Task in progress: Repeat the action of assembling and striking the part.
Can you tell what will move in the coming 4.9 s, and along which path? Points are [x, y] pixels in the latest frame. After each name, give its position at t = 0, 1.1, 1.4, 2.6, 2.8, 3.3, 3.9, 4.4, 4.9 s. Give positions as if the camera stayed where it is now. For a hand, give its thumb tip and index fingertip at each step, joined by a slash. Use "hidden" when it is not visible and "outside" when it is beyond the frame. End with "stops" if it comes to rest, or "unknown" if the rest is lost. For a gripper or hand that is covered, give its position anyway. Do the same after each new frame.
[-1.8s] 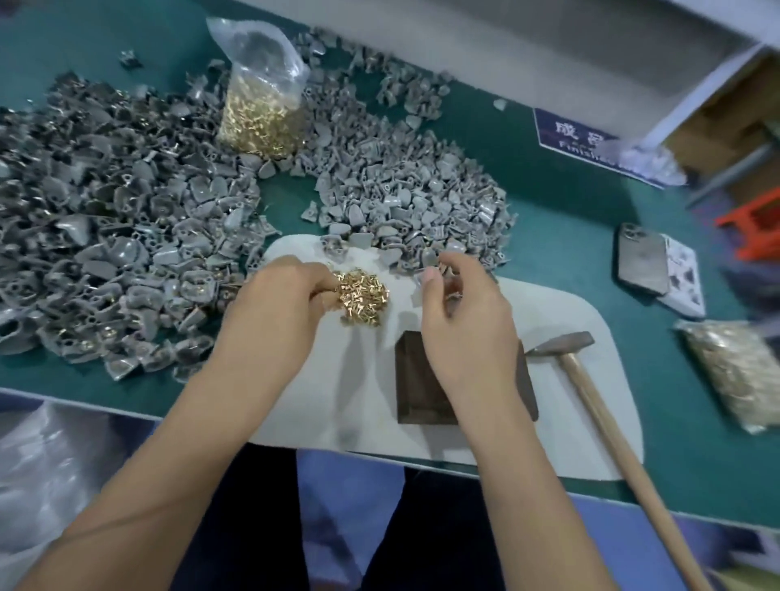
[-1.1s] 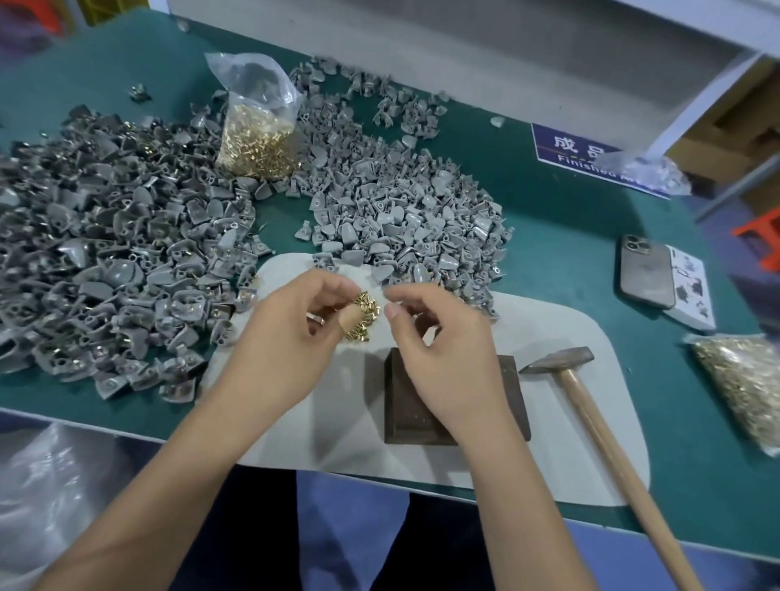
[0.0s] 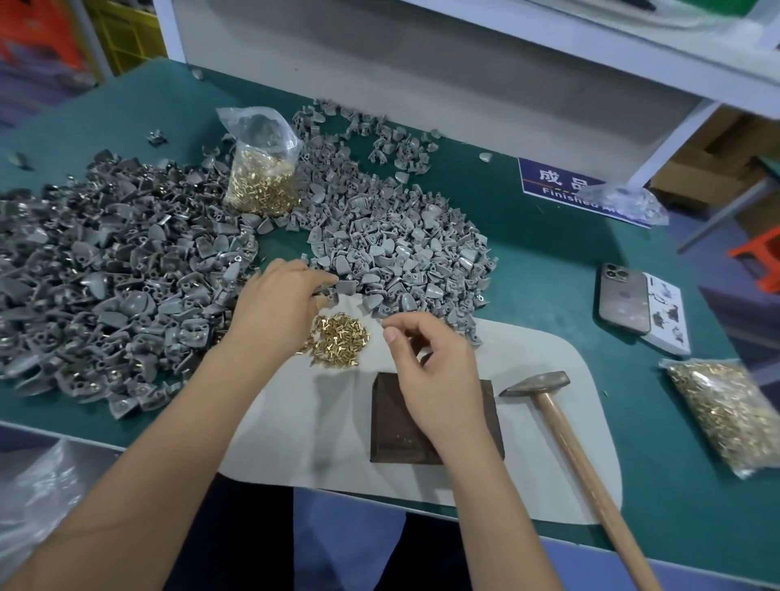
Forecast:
small gray plastic part: [327, 292] [367, 305] [353, 325] [439, 416] [434, 416] stops
tiny brass rivet: [383, 322] [389, 319] [388, 320] hidden hidden [433, 410] stops
left hand: [320, 293]/[334, 269] [349, 320]/[357, 306] [342, 331]/[357, 312] [424, 415]/[427, 410] stops
right hand: [393, 330]/[383, 323] [398, 325]/[389, 319] [398, 327]/[391, 319] [459, 412]/[456, 405] [445, 410]/[442, 403] [441, 411]/[439, 404] [436, 412]/[429, 407] [440, 415]/[438, 418] [439, 417]/[433, 421]

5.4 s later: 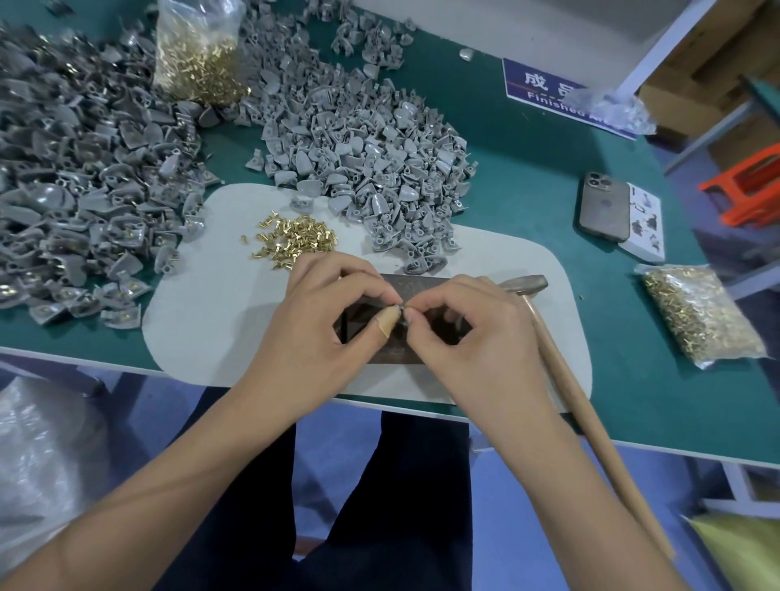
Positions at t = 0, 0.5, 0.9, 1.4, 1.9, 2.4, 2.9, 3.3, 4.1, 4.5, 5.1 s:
wooden-handled hammer: [573, 395] [573, 395] [573, 395] [578, 377] [568, 392] [521, 389] [544, 376] [524, 392] [528, 376] [540, 385] [555, 362]
small gray plastic part: [402, 316] [404, 316] [404, 315] [409, 316] [416, 318] [414, 320] [412, 322] [411, 323] [410, 320] [406, 317] [144, 240]
left hand: [396, 310]/[399, 301] [393, 311]/[397, 303] [396, 311]/[398, 303] [399, 314]/[396, 309] [405, 316]/[399, 312] [396, 317]/[395, 313] [400, 311]/[396, 312] [395, 316]/[397, 308] [393, 311]/[393, 310] [394, 313]/[390, 311] [144, 240]/[137, 253]
right hand: [412, 314]/[408, 317] [414, 314]/[413, 317] [417, 317]/[413, 331] [548, 329]/[560, 339] [517, 322]/[485, 319] [495, 328]/[478, 296] [516, 328]/[503, 289] [479, 343]/[470, 297] [500, 333]/[492, 288] [500, 336]/[489, 293] [440, 236]/[429, 226]

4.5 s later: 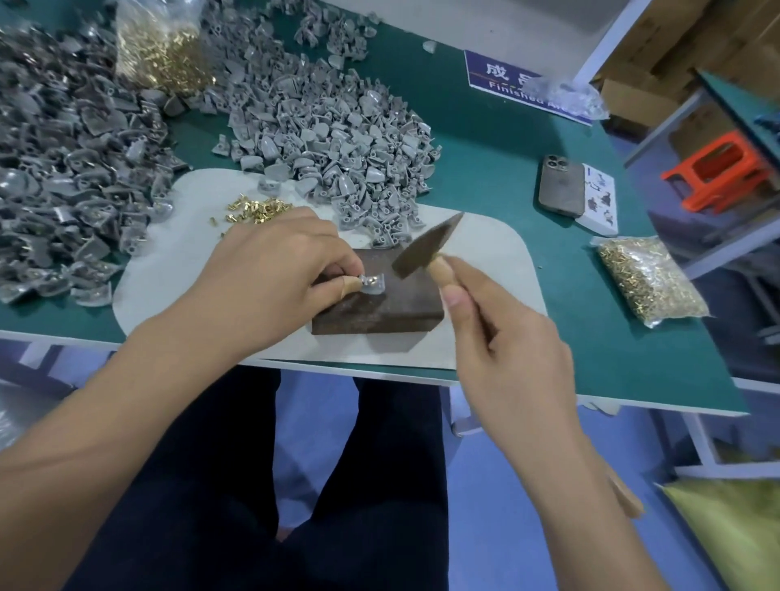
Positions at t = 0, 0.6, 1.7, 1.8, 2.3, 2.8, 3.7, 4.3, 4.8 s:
wooden-handled hammer: [490, 329] [516, 324] stops
small gray plastic part: [372, 284] [112, 217] hidden hidden hidden hidden hidden hidden hidden
small gray plastic part: hidden hidden [247, 170] [255, 175] [322, 192] [358, 275] [354, 273] [356, 272] [364, 275]
tiny brass rivet: hidden hidden [324, 168] [344, 186] [373, 204] [361, 273] [357, 270] [357, 271] [364, 274]
left hand: [360, 280]/[357, 279] [111, 217]/[105, 229] [227, 183]/[230, 173] [258, 181]/[258, 162] [312, 196]/[312, 189] [352, 281]/[359, 269] [355, 274]/[361, 266] [354, 277]/[358, 266] [357, 272]/[353, 271]
right hand: [455, 290]/[445, 254] [402, 208]/[391, 200] [333, 170]/[322, 168] [351, 192]/[343, 180] [375, 211]/[377, 203] [370, 285]/[363, 282] [369, 275]/[354, 273] [374, 275]/[359, 280] [423, 252]/[427, 235]

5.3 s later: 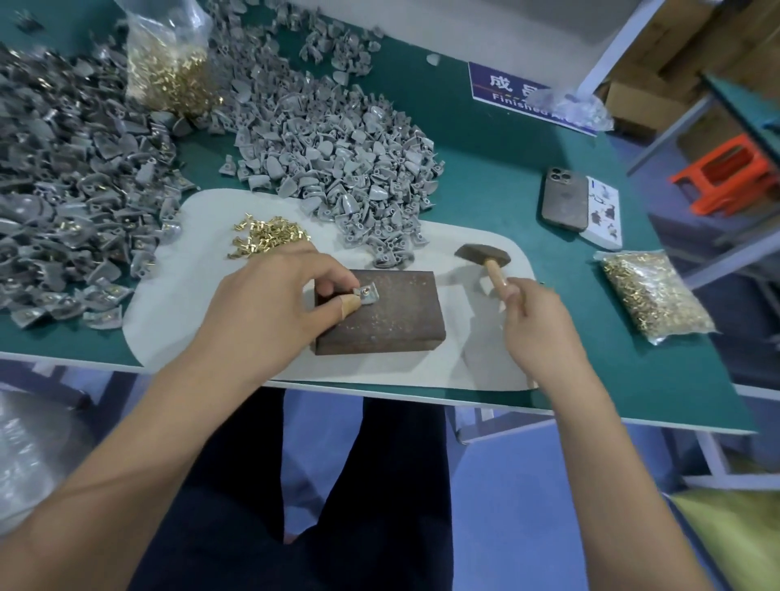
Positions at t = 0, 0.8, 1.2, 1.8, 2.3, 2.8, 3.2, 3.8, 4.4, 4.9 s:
wooden-handled hammer: [528, 323] [487, 325] [462, 345] [479, 352] [535, 381] [517, 348] stops
small gray plastic part: [366, 294] [366, 300] [363, 303] [364, 302] [360, 306] [254, 279] [78, 254] [30, 214] hidden hidden
left hand: [357, 298]/[357, 289] [356, 295]/[358, 294] [351, 296]/[355, 292] [352, 298]/[355, 293] [346, 299]/[347, 300] [245, 293]/[251, 284] [61, 278]/[80, 260] [18, 233]/[10, 182] [213, 234]/[231, 204] [242, 219]/[263, 221]
right hand: [513, 287]/[499, 300] [464, 287]/[444, 259] [425, 308]/[413, 274] [431, 308]/[418, 268] [502, 317]/[492, 293] [264, 286]/[260, 276] [105, 255]/[95, 254] [61, 223]/[48, 219] [327, 226]/[319, 223] [334, 221]/[325, 221]

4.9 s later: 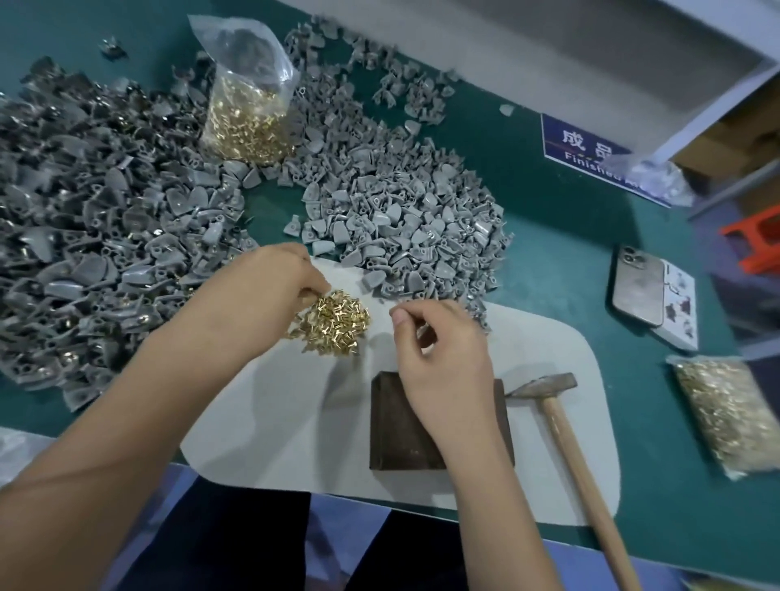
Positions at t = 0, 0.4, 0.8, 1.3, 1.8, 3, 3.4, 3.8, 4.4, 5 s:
small gray plastic part: hidden hidden hidden hidden [387, 278] [443, 402] stops
tiny brass rivet: hidden [326, 310] [333, 301] [409, 311] [430, 305] hidden [444, 391] [445, 396] stops
left hand: [304, 292]/[324, 293] [314, 306]/[320, 308] [331, 299]/[333, 298] [409, 304]/[410, 314] [393, 279]/[385, 258] [429, 400]/[442, 392] stops
right hand: [404, 314]/[393, 311] [409, 311]/[395, 310] [418, 309]/[401, 306] [406, 323]/[406, 308] [433, 310]/[432, 310] [455, 407]/[455, 407] [450, 400]/[456, 414] [455, 404]/[459, 421] [453, 407]/[456, 424] [451, 406]/[450, 409]

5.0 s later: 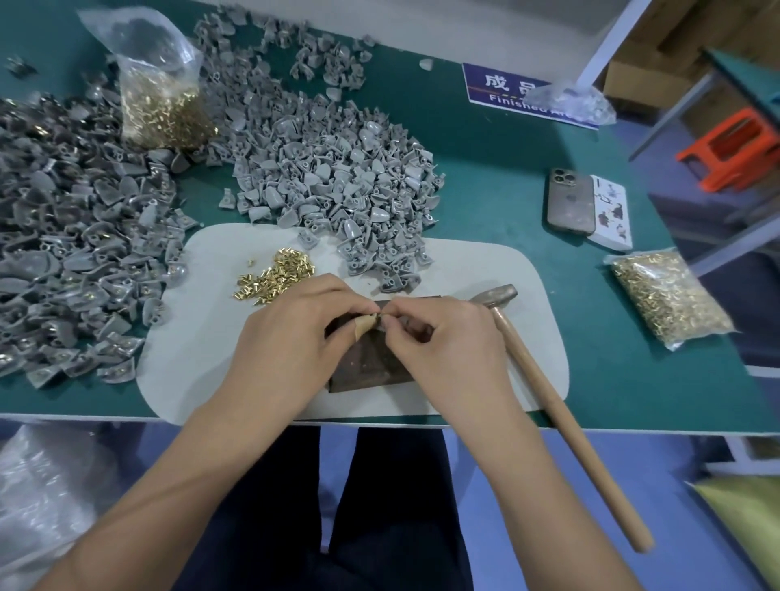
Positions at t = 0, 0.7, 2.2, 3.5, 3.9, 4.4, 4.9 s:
wooden-handled hammer: [548, 397] [548, 397] [481, 348] [542, 382] [518, 373] stops
small gray plastic part: [379, 320] [385, 319] [385, 319] [385, 322] [321, 311] [66, 278] [32, 269]
left hand: [371, 318]/[378, 310] [374, 316]/[375, 311] [372, 319]/[371, 311] [373, 316]/[372, 310] [309, 319]/[313, 308] [61, 294]/[57, 279] [4, 284]/[8, 267]
right hand: [388, 319]/[389, 323] [399, 309]/[390, 304] [446, 297]/[430, 281] [507, 313]/[504, 299] [336, 313]/[327, 302] [91, 273]/[75, 274] [58, 257]/[51, 260]

